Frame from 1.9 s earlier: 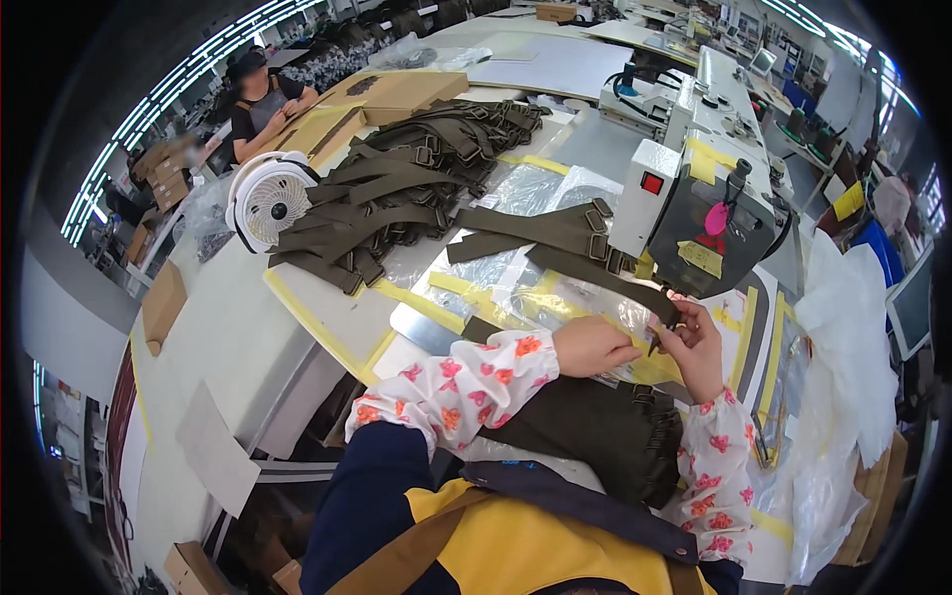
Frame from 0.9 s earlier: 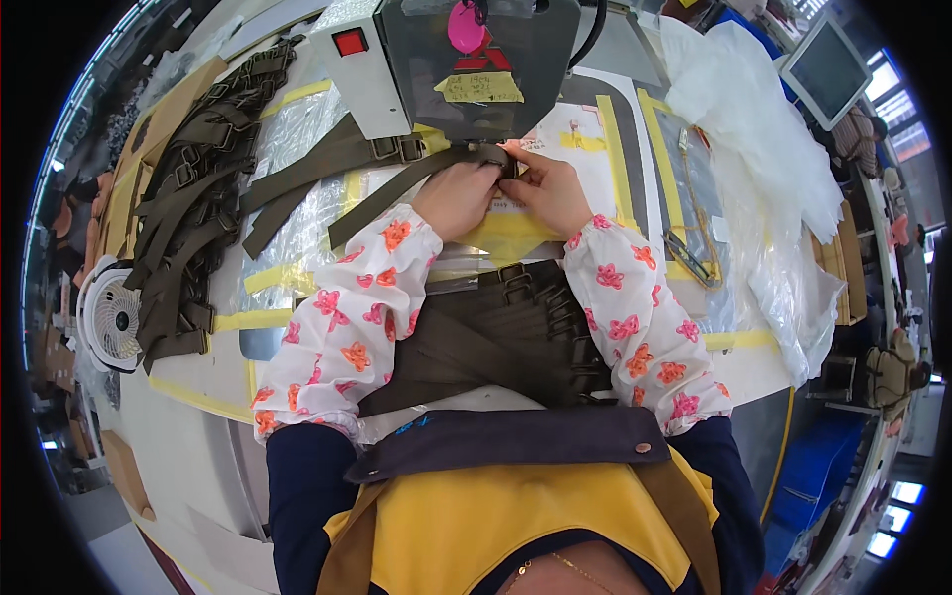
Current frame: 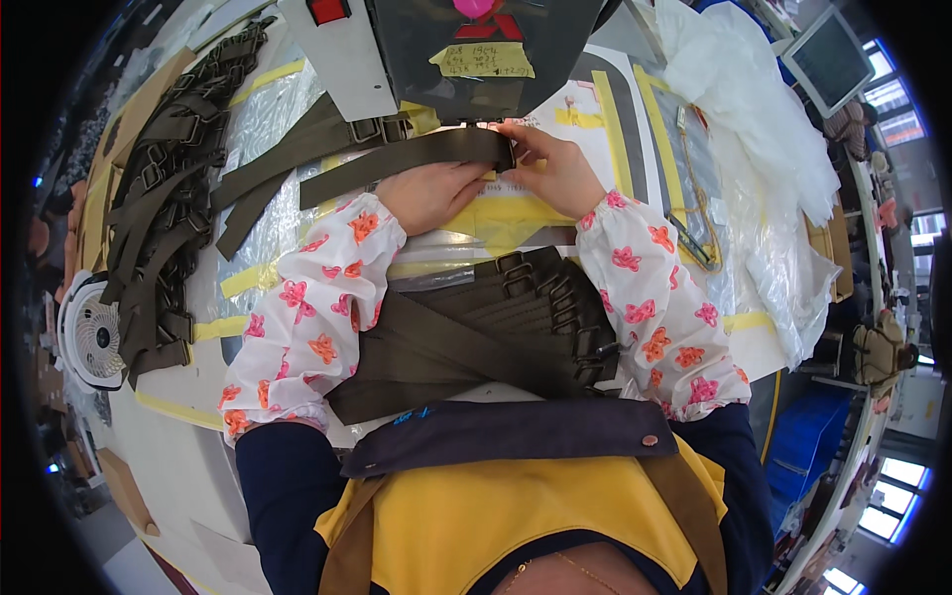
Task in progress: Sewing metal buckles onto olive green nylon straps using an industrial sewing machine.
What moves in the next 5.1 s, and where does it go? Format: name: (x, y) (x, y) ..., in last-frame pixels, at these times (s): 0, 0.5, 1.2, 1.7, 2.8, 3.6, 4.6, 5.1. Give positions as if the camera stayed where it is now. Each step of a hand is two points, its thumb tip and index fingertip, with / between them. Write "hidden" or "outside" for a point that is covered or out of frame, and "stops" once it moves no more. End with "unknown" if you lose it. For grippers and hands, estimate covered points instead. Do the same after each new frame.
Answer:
olive strap with metal buckle: (406, 152) (398, 157) (394, 162) (400, 167) (393, 158) (394, 158) (390, 140) (388, 162)
left hand: (477, 185)/(485, 167) (478, 186)/(481, 173) (452, 174)/(476, 161) (449, 175)/(480, 164) (465, 179)/(480, 167) (464, 180)/(481, 166) (464, 156)/(474, 143) (458, 181)/(484, 162)
right hand: (509, 178)/(502, 131) (508, 175)/(495, 154) (515, 179)/(498, 159) (520, 178)/(512, 165) (537, 180)/(519, 157) (547, 175)/(526, 156) (532, 161)/(515, 141) (515, 176)/(507, 165)

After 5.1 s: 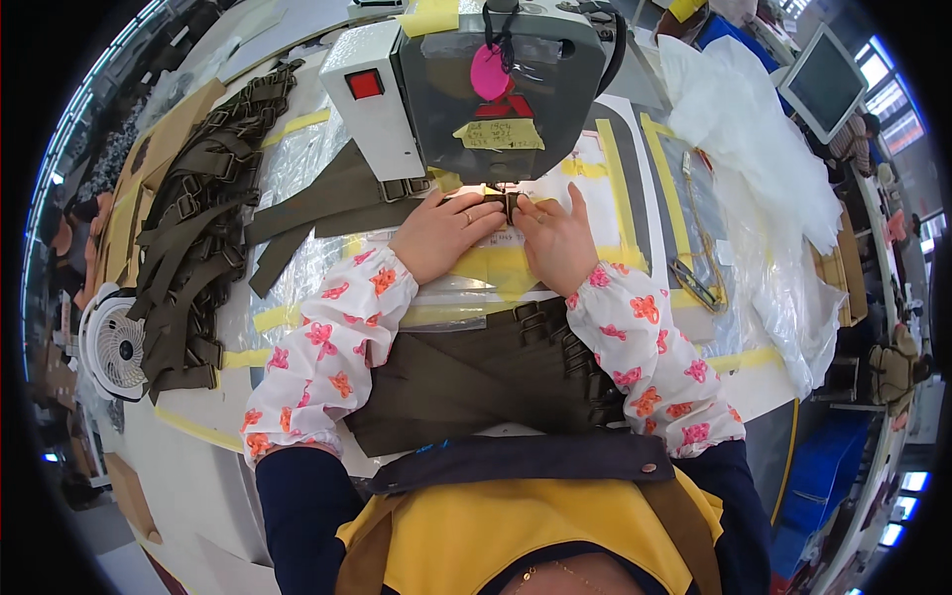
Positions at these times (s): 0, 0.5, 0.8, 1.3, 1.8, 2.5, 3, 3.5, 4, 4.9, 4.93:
olive strap with metal buckle: (409, 216) (409, 215) (409, 216) (408, 214) (404, 197) (414, 211) (330, 218) (335, 202) (319, 219) stops
olive strap with metal buckle: hidden hidden hidden hidden hidden hidden hidden (472, 406) (491, 391) (427, 208) (427, 207)
left hand: (475, 236)/(498, 218) (470, 234)/(488, 219) (472, 236)/(481, 225) (469, 231)/(481, 223) (466, 210)/(477, 201) (449, 221)/(464, 206) (315, 189)/(329, 167) (311, 222)/(333, 176) (466, 405)/(480, 375) (489, 273)/(483, 282) (491, 256)/(489, 273)
right hand: (528, 231)/(521, 219) (528, 231)/(520, 221) (531, 235)/(519, 219) (531, 232)/(519, 216) (530, 218)/(517, 199) (528, 225)/(524, 215) (487, 252)/(484, 244) (589, 445)/(599, 422) (607, 422)/(609, 399) (497, 229)/(501, 197) (498, 227)/(499, 195)

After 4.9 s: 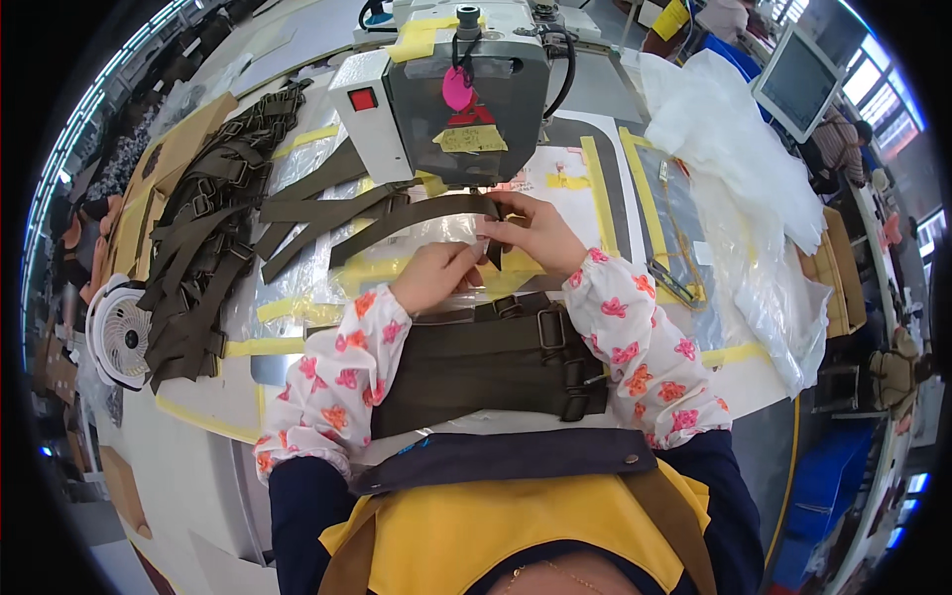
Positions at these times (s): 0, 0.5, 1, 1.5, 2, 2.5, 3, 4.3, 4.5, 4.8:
olive strap with metal buckle: (422, 210) (414, 208) (415, 212) (425, 209) (422, 210) (415, 214) (405, 223) (413, 216) (411, 217) (411, 207)
left hand: (479, 253)/(478, 272) (477, 215)/(474, 217) (485, 224)/(489, 218) (484, 232)/(489, 220) (485, 244)/(489, 229) (480, 246)/(480, 235) (464, 234)/(474, 221) (462, 233)/(475, 222) (458, 233)/(473, 223) (458, 220)/(474, 212)
right hand: (485, 227)/(487, 201) (490, 235)/(500, 190) (500, 226)/(498, 191) (501, 224)/(500, 188) (510, 232)/(503, 193) (505, 236)/(495, 219) (505, 236)/(496, 220) (514, 234)/(509, 224) (514, 231)/(509, 222) (514, 218)/(509, 210)

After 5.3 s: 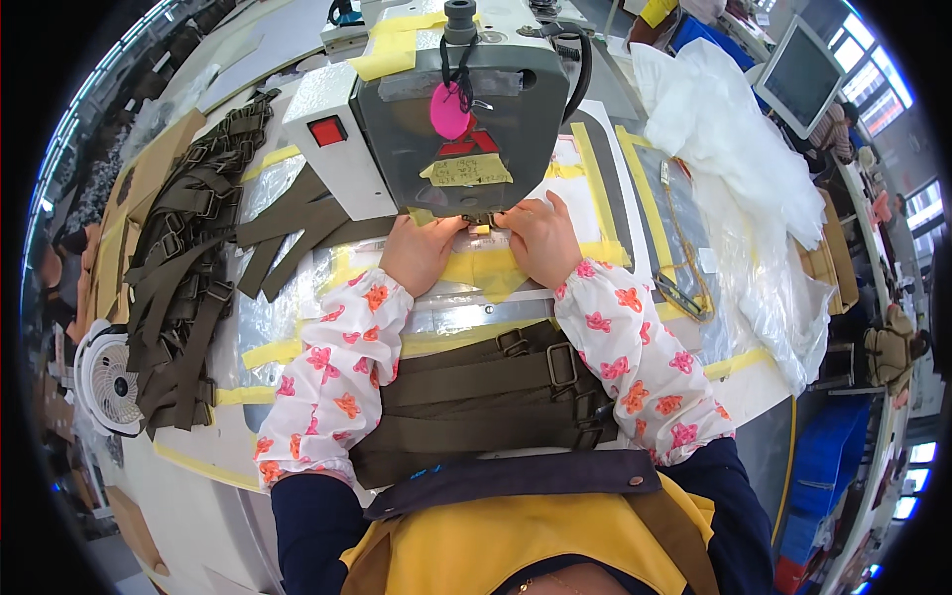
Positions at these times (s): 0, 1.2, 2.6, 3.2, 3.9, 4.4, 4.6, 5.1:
olive strap with metal buckle: (399, 226) (397, 236) (394, 235) (315, 228) (307, 233) stops
olive strap with metal buckle: (464, 378) (464, 378) (464, 378) (464, 378) (429, 384) (374, 259) (387, 240) (406, 222)
left hand: (450, 234)/(463, 225) (455, 254)/(470, 245) (398, 246)/(406, 227) (281, 235)/(288, 200) (454, 393)/(445, 375) (421, 323)/(421, 319) (452, 281)/(463, 296) (469, 240)/(461, 247)
right hand: (517, 231)/(500, 219) (513, 249)/(499, 239) (508, 242)/(506, 232) (546, 353)/(542, 326) (572, 380)/(548, 353) (476, 274)/(481, 238) (474, 265)/(483, 229) (487, 252)/(504, 214)

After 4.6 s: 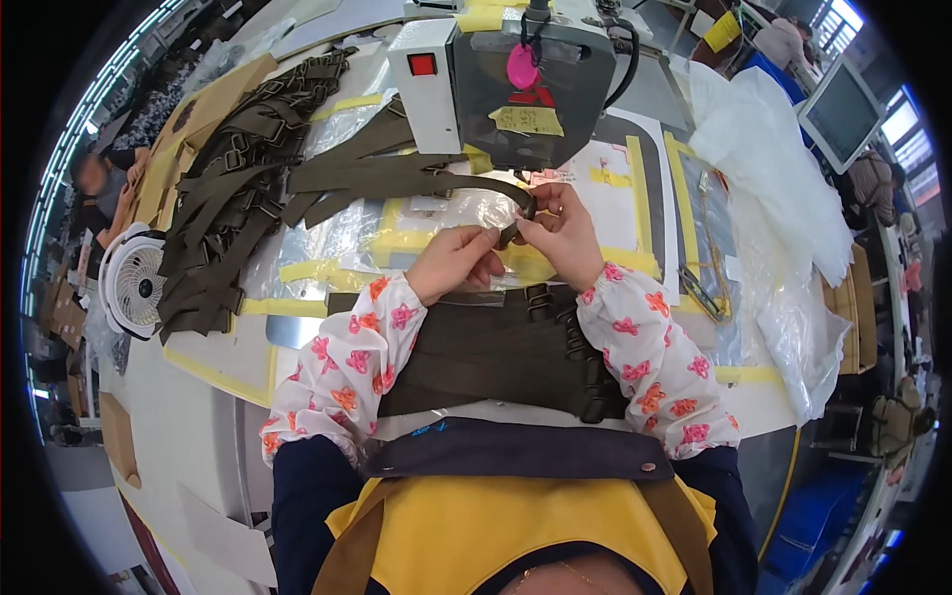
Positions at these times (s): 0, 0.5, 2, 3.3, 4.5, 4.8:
olive strap with metal buckle: (446, 181) (465, 174) (441, 189) (447, 193) (449, 177) (448, 171)
left hand: (496, 235)/(503, 254) (517, 206)/(508, 211) (518, 231)/(525, 217) (506, 223)/(524, 212) (491, 207)/(514, 197) (496, 198)/(516, 190)
right hand: (520, 223)/(532, 195) (533, 217)/(554, 188) (552, 223)/(547, 188) (558, 226)/(550, 213) (563, 224)/(551, 211) (567, 214)/(551, 197)

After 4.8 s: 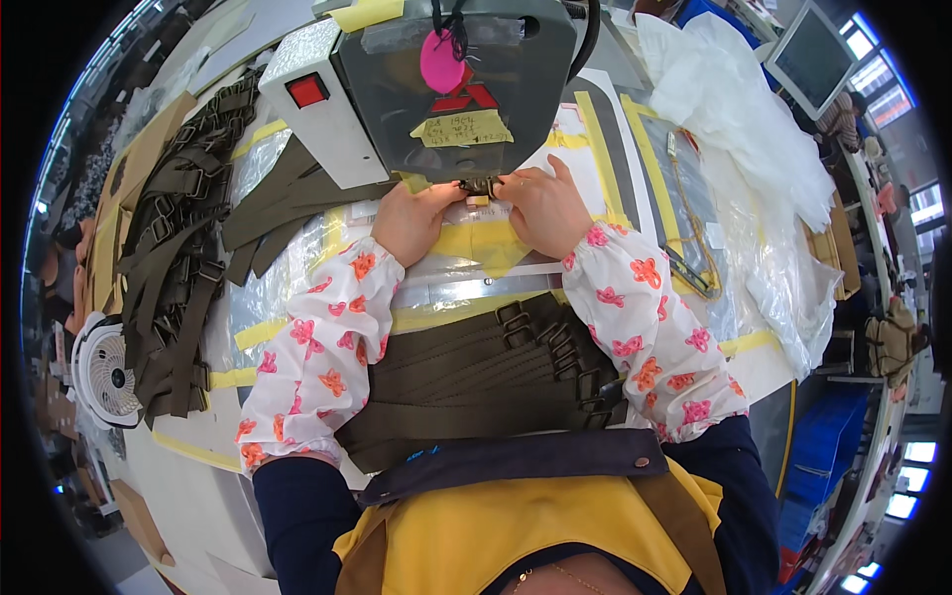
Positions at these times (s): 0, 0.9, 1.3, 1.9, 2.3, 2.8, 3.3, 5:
olive strap with metal buckle: (382, 189) (385, 205) (380, 201) (371, 192) (369, 190) (374, 211) (303, 199) (293, 210)
left hand: (442, 204)/(462, 191) (458, 226)/(473, 209) (450, 223)/(467, 213) (451, 201)/(464, 192) (447, 200)/(441, 194) (424, 215)/(432, 201) (302, 208)/(317, 178) (462, 239)/(456, 263)
right hand: (523, 207)/(502, 191) (517, 230)/(498, 209) (517, 228)/(499, 210) (518, 209)/(498, 191) (511, 204)/(495, 185) (505, 207)/(503, 197) (516, 286)/(511, 266) (475, 217)/(481, 185)

